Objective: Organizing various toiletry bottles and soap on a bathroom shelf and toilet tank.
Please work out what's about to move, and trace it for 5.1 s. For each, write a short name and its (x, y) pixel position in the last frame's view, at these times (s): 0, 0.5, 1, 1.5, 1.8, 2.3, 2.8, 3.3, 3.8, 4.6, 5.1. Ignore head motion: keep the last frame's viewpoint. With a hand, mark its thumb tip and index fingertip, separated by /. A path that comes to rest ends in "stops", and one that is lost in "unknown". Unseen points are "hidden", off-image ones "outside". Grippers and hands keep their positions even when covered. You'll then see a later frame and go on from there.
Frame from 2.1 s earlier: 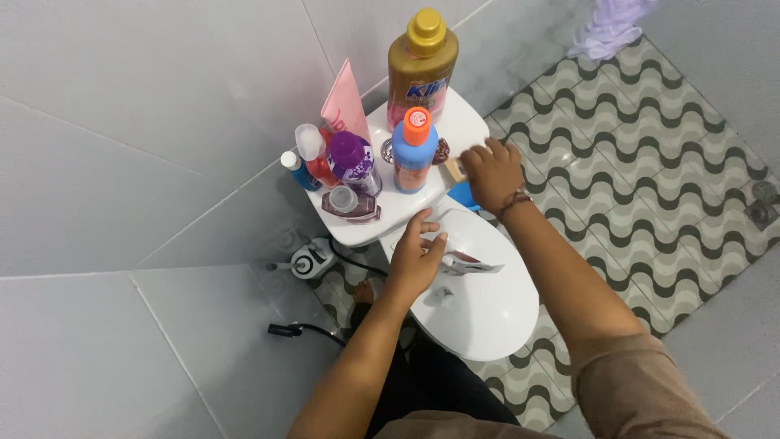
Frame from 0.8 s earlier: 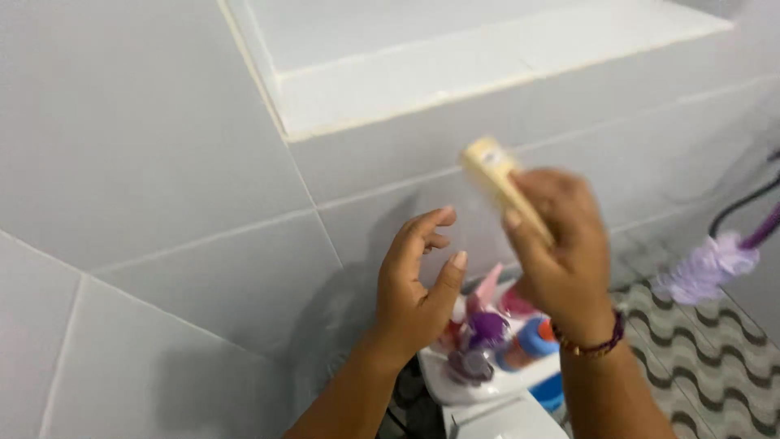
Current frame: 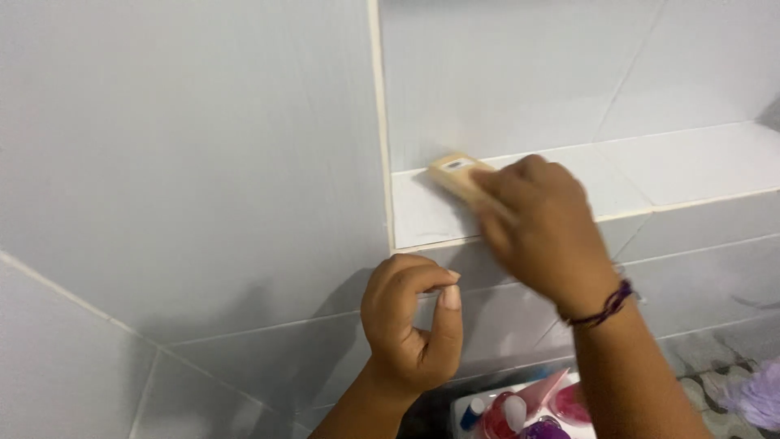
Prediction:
wooden scrub brush: (473, 187) (508, 188) (451, 227) (552, 211) (516, 225) (428, 184) (541, 177) (602, 172) (746, 178) outside outside
left hand: (446, 290)/(453, 281) (408, 304)/(421, 306) (417, 314)/(429, 308) (411, 311)/(423, 311) (415, 306)/(423, 303) (414, 295)/(425, 293) (489, 282)/(495, 279) (658, 220)/(661, 217) (657, 206)/(646, 202) outside outside
right hand: (483, 205)/(474, 173) (517, 213)/(502, 173) (460, 258)/(444, 217) (571, 254)/(554, 204) (548, 272)/(520, 227) (435, 210)/(426, 180) (515, 177)/(567, 236) (602, 209)/(607, 213) (719, 175)/(732, 199) outside outside

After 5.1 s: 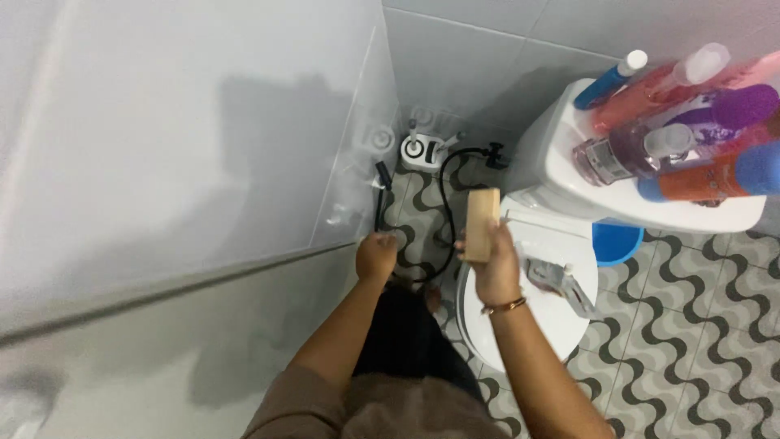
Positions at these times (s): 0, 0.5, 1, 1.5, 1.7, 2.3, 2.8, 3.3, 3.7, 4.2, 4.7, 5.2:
wooden scrub brush: (481, 224) (412, 193) (427, 177) (437, 172) (436, 182) (435, 190) (430, 211) (426, 208) (407, 198) (439, 178) hidden hidden
black bidet sprayer: (384, 176) (372, 174) (382, 168) (409, 165) (407, 177) (398, 192) (390, 176) (378, 184) (373, 178) (358, 183) (358, 183) hidden
left hand: (392, 237)/(389, 238) (390, 194)/(374, 188) (389, 177)/(385, 175) (430, 170)/(413, 182) (425, 182)/(408, 195) (412, 195)/(399, 208) (387, 183)/(388, 177) (371, 188)/(376, 182) (370, 186)/(374, 191) (403, 180)/(392, 171) outside unknown
right hand: (491, 225)/(483, 216) (405, 196)/(413, 194) (420, 181)/(424, 179) (443, 163)/(434, 167) (438, 160)/(432, 171) (438, 174)/(434, 183) (429, 193)/(426, 205) (430, 193)/(427, 204) (410, 181)/(407, 189) (447, 176)/(436, 174) outside unknown

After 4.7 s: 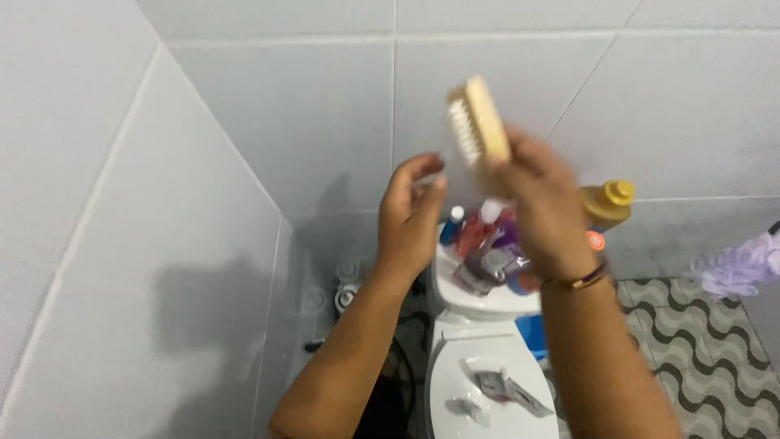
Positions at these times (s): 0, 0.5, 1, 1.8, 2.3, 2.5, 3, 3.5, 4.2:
wooden scrub brush: (479, 128) outside outside outside outside (606, 3) outside outside outside
left hand: (442, 182)/(436, 157) outside (582, 21)/outside (581, 18)/outside (658, 4)/outside (649, 25)/outside (589, 71)/outside (588, 71)/outside (599, 63)/outside
right hand: (490, 161)/(483, 140) outside outside (576, 6)/outside outside (599, 13)/outside (591, 1)/outside outside outside

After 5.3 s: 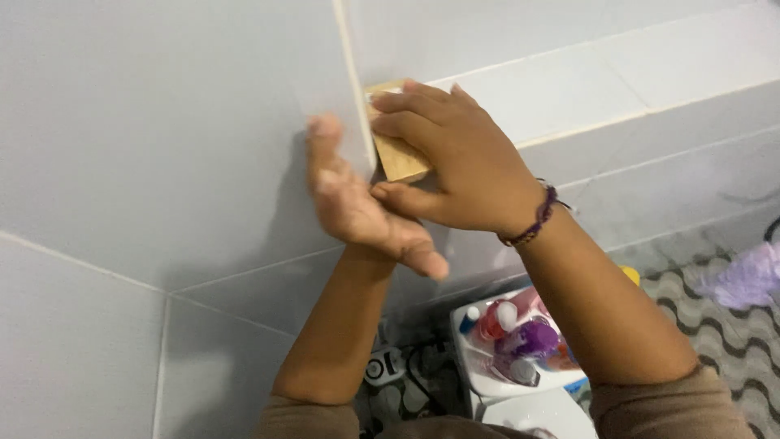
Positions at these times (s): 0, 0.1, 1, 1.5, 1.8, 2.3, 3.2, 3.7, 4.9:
wooden scrub brush: (396, 134) (398, 129) (529, 95) (454, 116) (506, 107) (472, 152) (623, 40) (707, 21) (676, 25)
left hand: (437, 275)/(332, 177) (426, 275)/(316, 169) (506, 254)/(448, 148) (497, 251)/(448, 154) (520, 244)/(480, 146) (496, 264)/(454, 151) (768, 7)/outside outside outside
right hand: (380, 194)/(375, 128) (387, 190)/(382, 132) (531, 103)/(527, 80) (487, 148)/(460, 135) (553, 139)/(538, 110) (485, 201)/(475, 193) (602, 91)/(611, 95) outside (712, 66)/(721, 56)

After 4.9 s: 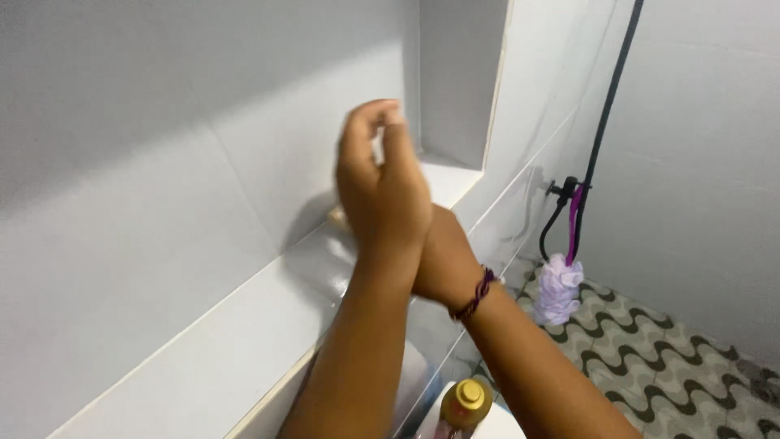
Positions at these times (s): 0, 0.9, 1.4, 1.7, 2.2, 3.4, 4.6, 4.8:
wooden scrub brush: (339, 217) (353, 256) outside outside outside outside stops
left hand: (395, 121)/(397, 107) (240, 314)/(261, 277) outside outside outside outside outside outside
right hand: (385, 236)/(386, 226) (376, 272)/(354, 251) outside outside outside outside outside outside

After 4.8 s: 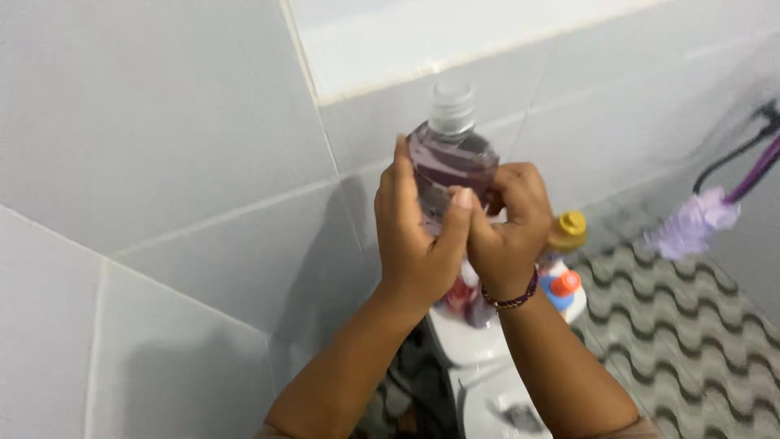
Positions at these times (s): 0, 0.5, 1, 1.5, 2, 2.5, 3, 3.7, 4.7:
clear bottle of purple mouthwash: (451, 165) outside outside outside outside stops
red-pink bottle with clear cap: (461, 290) (461, 290) (461, 290) (461, 290) (461, 290) (461, 290) (468, 279) (467, 267) outside
left hand: (466, 194)/(398, 133) outside (359, 21)/outside (343, 20)/outside (381, 52)/outside (455, 268)/(454, 244) (467, 288)/(472, 253) (474, 260)/(466, 252) (447, 44)/outside
right hand: (461, 180)/(470, 178) outside outside (353, 26)/outside (374, 49)/(356, 11) (513, 257)/(511, 247) (485, 287)/(481, 278) (501, 282)/(499, 273) (394, 19)/outside

